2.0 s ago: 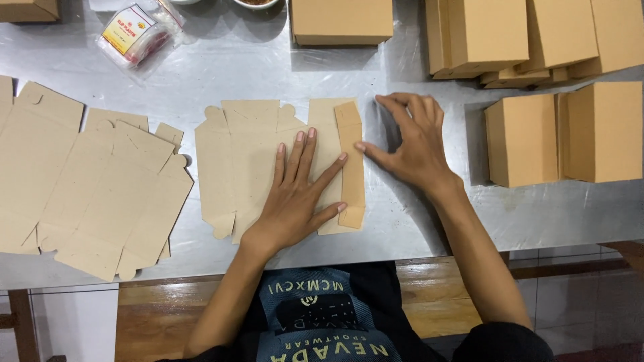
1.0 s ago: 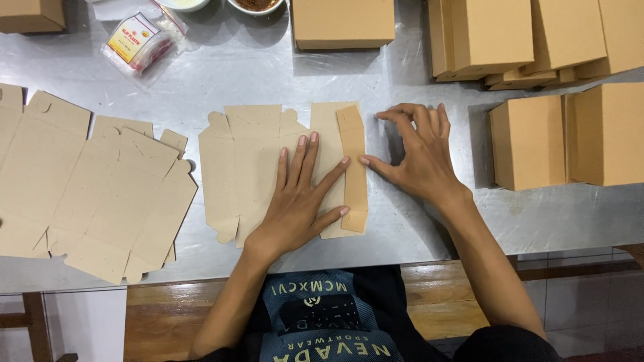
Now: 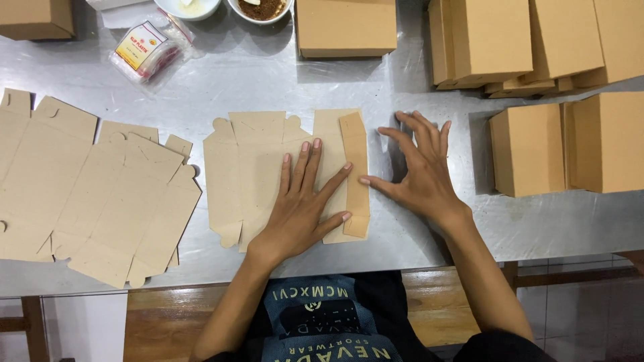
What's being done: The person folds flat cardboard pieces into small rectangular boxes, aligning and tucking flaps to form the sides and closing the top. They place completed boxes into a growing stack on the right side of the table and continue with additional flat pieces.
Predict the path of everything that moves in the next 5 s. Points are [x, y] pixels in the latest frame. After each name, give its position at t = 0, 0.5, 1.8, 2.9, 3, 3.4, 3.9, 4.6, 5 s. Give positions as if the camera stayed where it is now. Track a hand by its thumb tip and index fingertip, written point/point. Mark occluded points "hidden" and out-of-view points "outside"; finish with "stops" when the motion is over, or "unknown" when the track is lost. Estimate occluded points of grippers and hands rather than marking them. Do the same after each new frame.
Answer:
flat die-cut cardboard box blank: [287, 178] [288, 179] [285, 178] [296, 174] [297, 174] [303, 156] [280, 173] [275, 161] [271, 160]
left hand: [351, 215]/[351, 166] [341, 223]/[347, 169] [345, 221]/[337, 167] [335, 217]/[317, 152] [337, 217]/[316, 147] [247, 164]/[183, 81] [172, 225]/[192, 204] [335, 201]/[337, 161] [337, 208]/[339, 159]
right hand: [362, 181]/[379, 130] [360, 143]/[377, 103] [348, 191]/[366, 158] [388, 149]/[386, 138] [391, 149]/[386, 137] [416, 133]/[418, 122] [388, 170]/[385, 168] [378, 176]/[368, 151] [341, 194]/[344, 145]

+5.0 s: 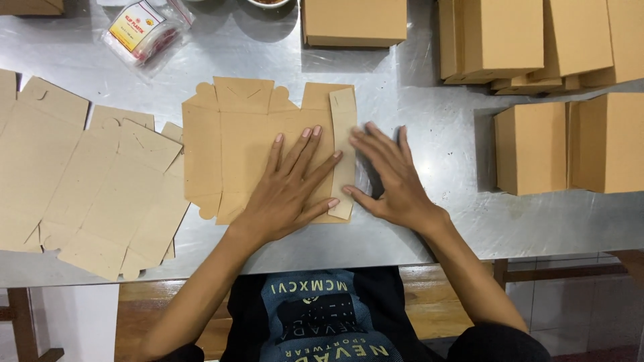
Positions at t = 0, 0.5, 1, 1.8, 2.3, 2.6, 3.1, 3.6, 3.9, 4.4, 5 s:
left hand: [339, 203]/[342, 153] [337, 202]/[340, 155] [337, 198]/[340, 153] [338, 201]/[340, 155] [338, 201]/[340, 155] [337, 200]/[339, 155] [336, 201]/[337, 156] [335, 202]/[336, 157] [337, 201]/[336, 153] [320, 220]/[342, 184] [336, 198]/[338, 174]
right hand: [343, 188]/[348, 138] [345, 162]/[371, 91] [350, 121]/[371, 86] [353, 142]/[372, 123] [351, 184]/[370, 160] [350, 190]/[370, 165] [353, 134]/[377, 121] [354, 119]/[376, 107] [355, 150]/[374, 135] [351, 181]/[346, 155] [361, 172]/[348, 155]

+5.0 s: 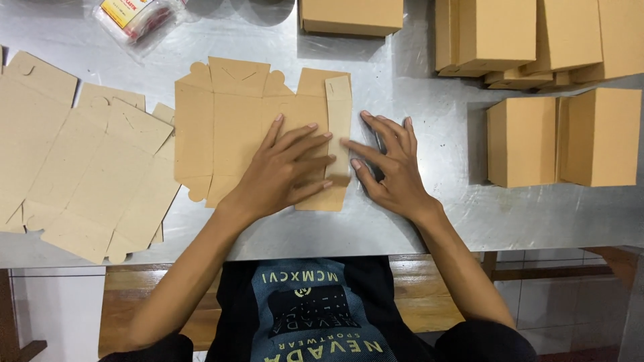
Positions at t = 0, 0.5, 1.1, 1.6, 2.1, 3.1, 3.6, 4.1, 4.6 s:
left hand: [329, 187]/[331, 162] [336, 169]/[335, 118] [336, 163]/[335, 105] stops
right hand: [354, 161]/[342, 144] [337, 186]/[352, 117] [317, 178]/[342, 84] [327, 185]/[336, 93] [336, 183]/[343, 93] [316, 179]/[338, 96] [323, 181]/[340, 95] [331, 184]/[341, 96] [336, 184]/[341, 98]

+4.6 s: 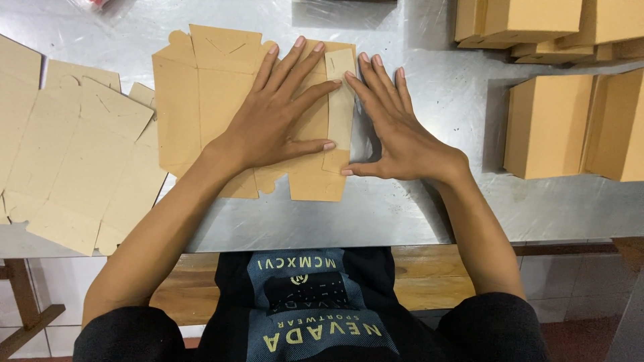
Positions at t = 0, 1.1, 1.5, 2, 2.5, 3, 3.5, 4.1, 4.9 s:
left hand: [338, 145]/[341, 81] [338, 145]/[339, 82] [337, 146]/[340, 84] [339, 142]/[335, 87] [344, 145]/[324, 47] [343, 144]/[333, 64] [345, 146]/[337, 59] [340, 144]/[341, 94] [339, 143]/[335, 106]
right hand: [337, 173]/[345, 74] [317, 158]/[339, 75] [329, 170]/[346, 72] [332, 170]/[349, 71] [313, 166]/[349, 65] [317, 166]/[352, 66] [340, 172]/[350, 77] [362, 84]/[364, 86] [330, 81]/[366, 96]

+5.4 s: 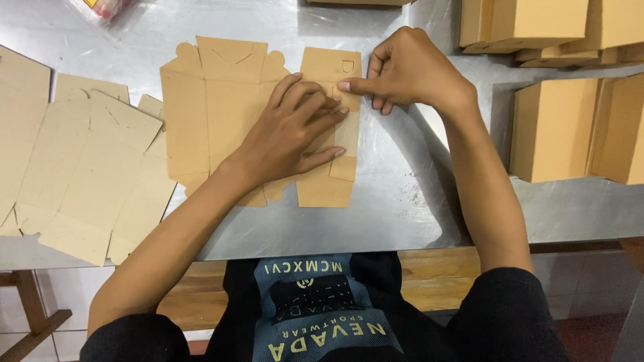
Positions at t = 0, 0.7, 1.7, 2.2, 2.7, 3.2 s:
left hand: [346, 150]/[344, 111] [346, 149]/[345, 113] [345, 150]/[345, 110] [345, 149]/[344, 113] [346, 146]/[343, 96] [381, 197]/[361, 107]
right hand: [340, 89]/[379, 100] [359, 91]/[376, 98] [340, 89]/[383, 102] [360, 91]/[375, 99] [349, 89]/[377, 100] [357, 89]/[373, 84]

